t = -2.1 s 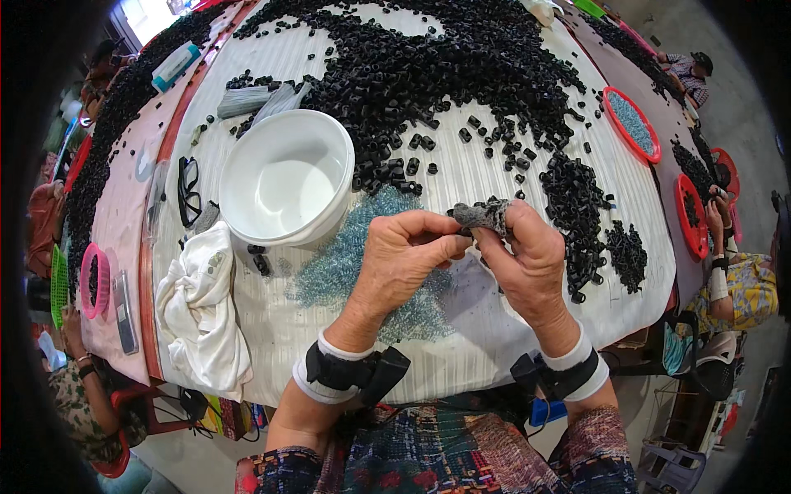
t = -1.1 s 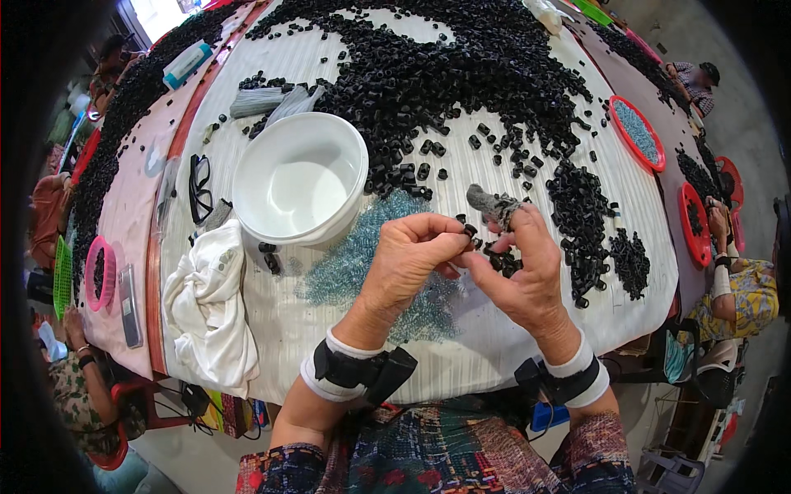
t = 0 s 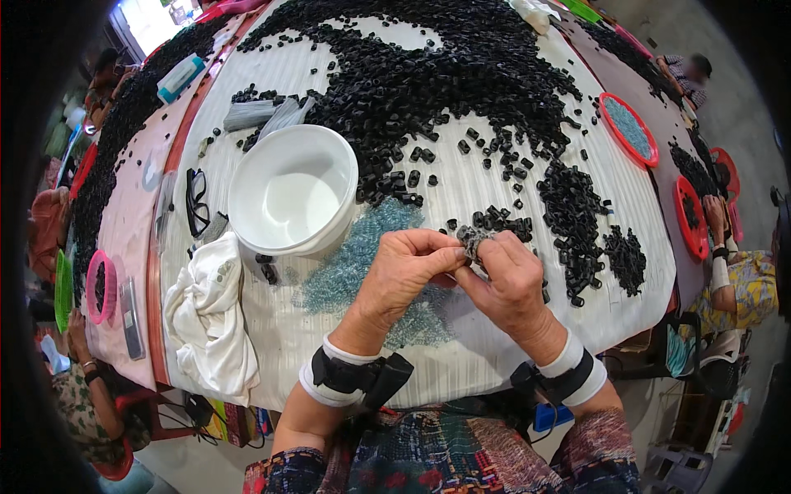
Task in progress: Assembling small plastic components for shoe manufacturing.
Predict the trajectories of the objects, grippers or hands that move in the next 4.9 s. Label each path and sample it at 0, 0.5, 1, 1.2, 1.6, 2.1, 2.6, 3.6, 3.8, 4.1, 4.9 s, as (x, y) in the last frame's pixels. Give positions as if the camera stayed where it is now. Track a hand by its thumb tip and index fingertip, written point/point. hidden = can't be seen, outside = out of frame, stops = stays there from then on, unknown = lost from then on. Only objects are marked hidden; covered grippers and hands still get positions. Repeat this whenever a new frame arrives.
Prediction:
small black plastic cap: (468, 257) (470, 259) (459, 230) (337, 192) (270, 206) stops
small black plastic cap: hidden hidden hidden hidden hidden hidden hidden (446, 222) (436, 216) (432, 209) (446, 217)
left hand: (459, 247)/(462, 248) (460, 255)/(468, 257) (456, 244)/(472, 248) (461, 238)/(470, 231) (413, 207)/(429, 224) (396, 202)/(418, 221) (430, 220)/(439, 233) (437, 225)/(440, 208) (425, 215)/(429, 201) (422, 212)/(425, 199) (437, 223)/(438, 209)
right hand: (465, 263)/(477, 252) (471, 269)/(485, 253) (468, 249)/(469, 216) (370, 211)/(369, 152) (493, 236)/(493, 219) (464, 233)/(450, 215) (509, 285)/(506, 264) (511, 250)/(514, 233) (488, 250)/(484, 236) (489, 266)/(486, 254) (482, 282)/(478, 270)

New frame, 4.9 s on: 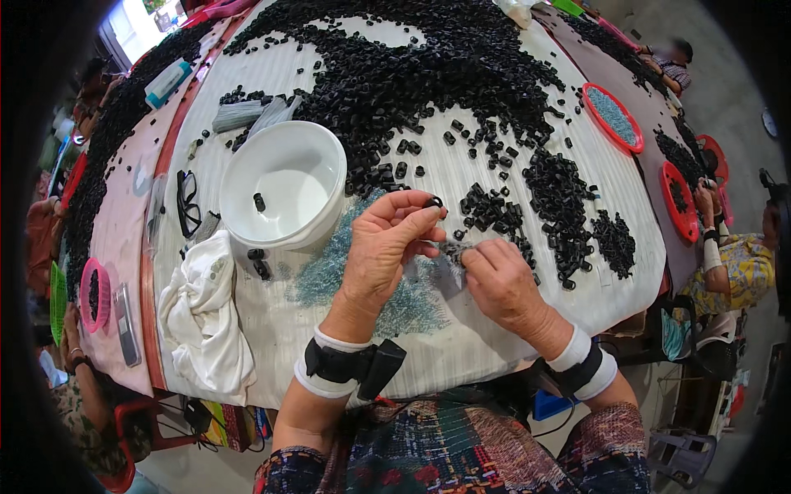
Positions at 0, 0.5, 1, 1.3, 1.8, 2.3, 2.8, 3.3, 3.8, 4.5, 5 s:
small black plastic cap: (435, 204) (440, 208) (462, 233) (461, 232) (459, 229) (458, 227) (443, 209) (439, 207) (459, 226) (462, 231) (465, 231)
left hand: (426, 210)/(427, 196) (432, 214)/(431, 201) (459, 242)/(458, 229) (460, 243)/(457, 229) (459, 240)/(459, 224) (461, 238)/(459, 225) (441, 218)/(440, 207) (435, 215)/(434, 204) (454, 235)/(452, 222) (462, 240)/(460, 229) (462, 241)/(461, 231)
right hand: (474, 269)/(469, 257) (473, 272)/(468, 261) (489, 235)/(494, 224) (486, 234)/(488, 222) (480, 232)/(480, 221) (480, 230)/(481, 218) (500, 224)/(497, 205) (471, 239)/(459, 225) (494, 234)/(490, 211) (479, 226)/(484, 214) (481, 227)/(489, 223)

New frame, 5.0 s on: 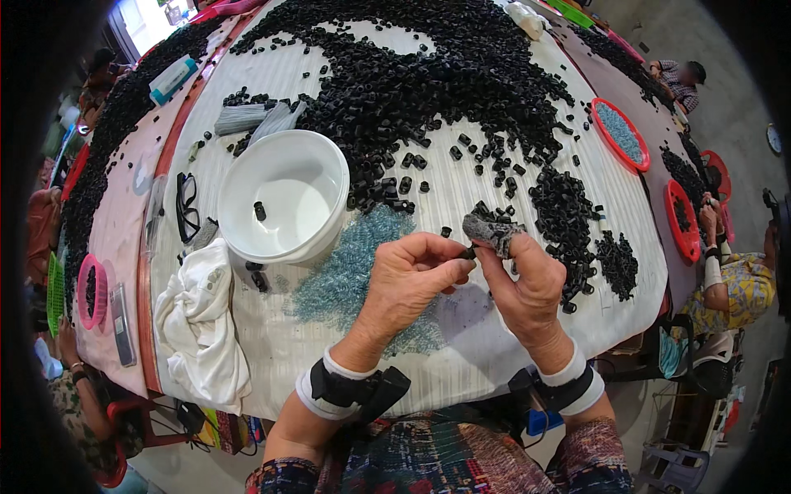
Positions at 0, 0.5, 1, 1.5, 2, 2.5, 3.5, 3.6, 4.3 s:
small black plastic cap: (468, 253) (465, 252) (460, 251) (470, 261) (471, 267) (481, 278) (299, 203) (296, 178) (296, 178)
left hand: (465, 263)/(463, 251) (459, 256)/(461, 251) (453, 255)/(456, 251) (461, 258)/(461, 262) (462, 264)/(465, 265) (471, 280)/(478, 282) (466, 248)/(472, 243) (463, 247)/(472, 246) (458, 253)/(462, 254)
right hand: (484, 249)/(493, 246) (482, 255)/(486, 247) (454, 282)/(477, 246) (467, 273)/(482, 260) (471, 279)/(487, 271) (484, 290)/(494, 276) (374, 203)/(371, 148) (390, 199)/(386, 148) (496, 276)/(497, 255)

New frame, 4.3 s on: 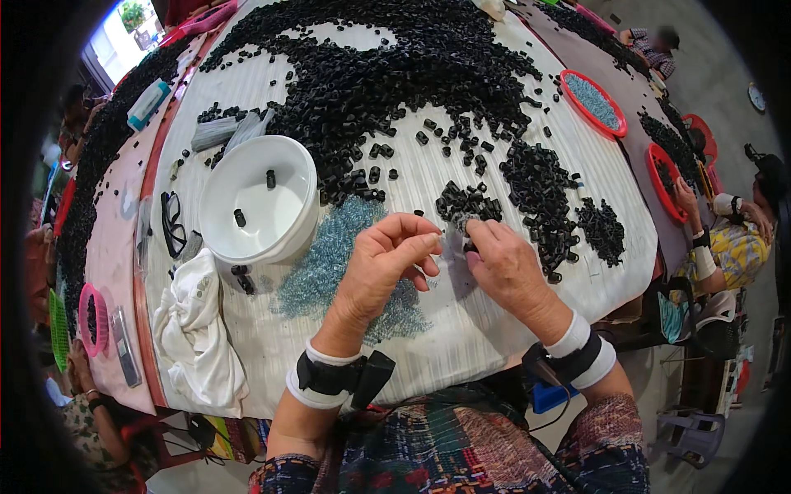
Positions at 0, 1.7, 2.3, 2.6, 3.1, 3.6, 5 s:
small black plastic cap: hidden (437, 237) (437, 236) (400, 200) (401, 203) (411, 206) (428, 225)
left hand: (429, 233)/(434, 234) (440, 246)/(435, 236) (432, 241)/(434, 228) (397, 210)/(398, 199) (395, 210)/(397, 199) (405, 214)/(405, 201) (428, 233)/(426, 224)
right hand: (476, 254)/(473, 232) (459, 244)/(448, 224) (462, 238)/(452, 226) (457, 218)/(446, 197) (439, 239)/(432, 231) (450, 250)/(441, 242) (448, 223)/(450, 210)

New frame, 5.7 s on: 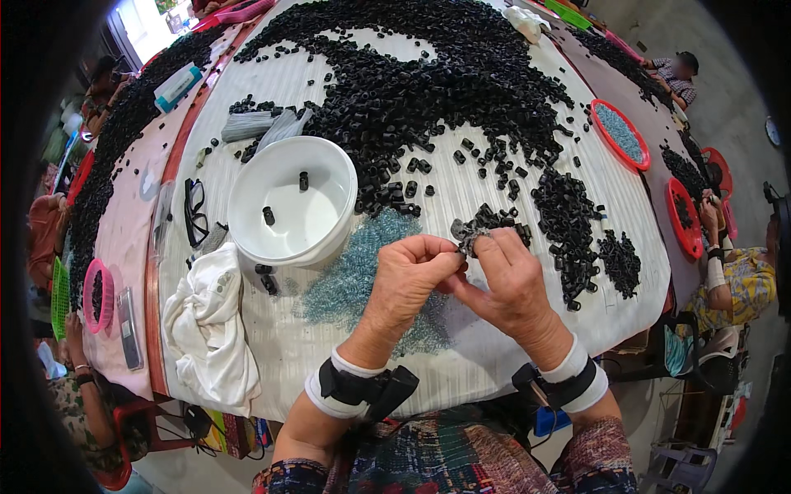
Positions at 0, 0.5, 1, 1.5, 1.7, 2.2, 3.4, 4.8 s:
small black plastic cap: (463, 257) (472, 262) (481, 266) (471, 248) (365, 206) (283, 201) hidden hidden
left hand: (456, 254)/(458, 253) (468, 260)/(467, 262) (478, 271)/(477, 276) (453, 248)/(468, 257) (450, 248)/(456, 237) (376, 212)/(401, 231) (429, 226)/(433, 232) (454, 250)/(459, 240)
right hand: (453, 276)/(473, 249) (473, 271)/(485, 261) (482, 275)/(496, 269) (474, 262)/(477, 227) (374, 227)/(378, 186) (495, 227)/(490, 209) (478, 236)/(473, 216) (497, 270)/(502, 247)

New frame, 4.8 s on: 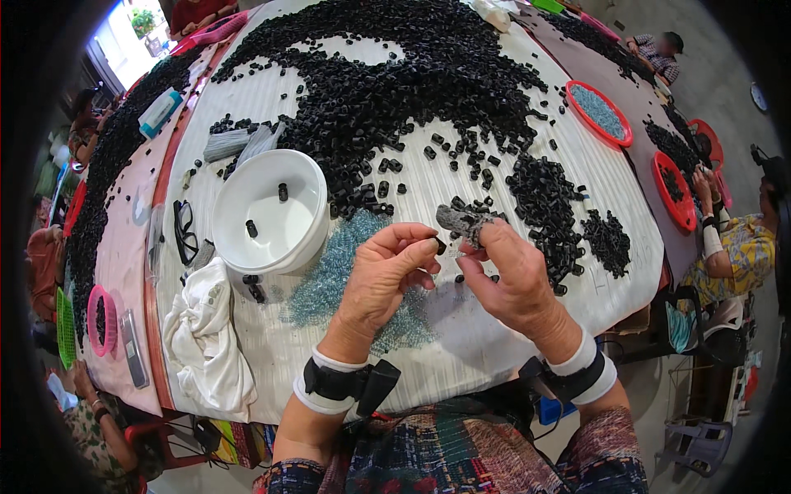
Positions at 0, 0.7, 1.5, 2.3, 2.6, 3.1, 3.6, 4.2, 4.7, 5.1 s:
small black plastic cap: (439, 246) (438, 248) (447, 253) (429, 231) (429, 229) (428, 229) (440, 241) (441, 244) (441, 245) (436, 238)
left hand: (425, 244)/(430, 234) (436, 254)/(435, 240) (446, 262)/(442, 252) (420, 238)/(424, 226) (422, 238)/(425, 226) (422, 237)/(423, 226) (434, 251)/(434, 239) (440, 255)/(437, 245) (440, 253)/(438, 247) (436, 244)/(433, 239)
right hand: (470, 260)/(470, 237) (468, 258)/(464, 232) (463, 262)/(454, 243) (488, 286)/(479, 276) (474, 274)/(467, 267) (476, 271)/(467, 262) (474, 240)/(472, 220) (454, 240)/(461, 229) (455, 240)/(461, 234) (449, 233)/(458, 225)

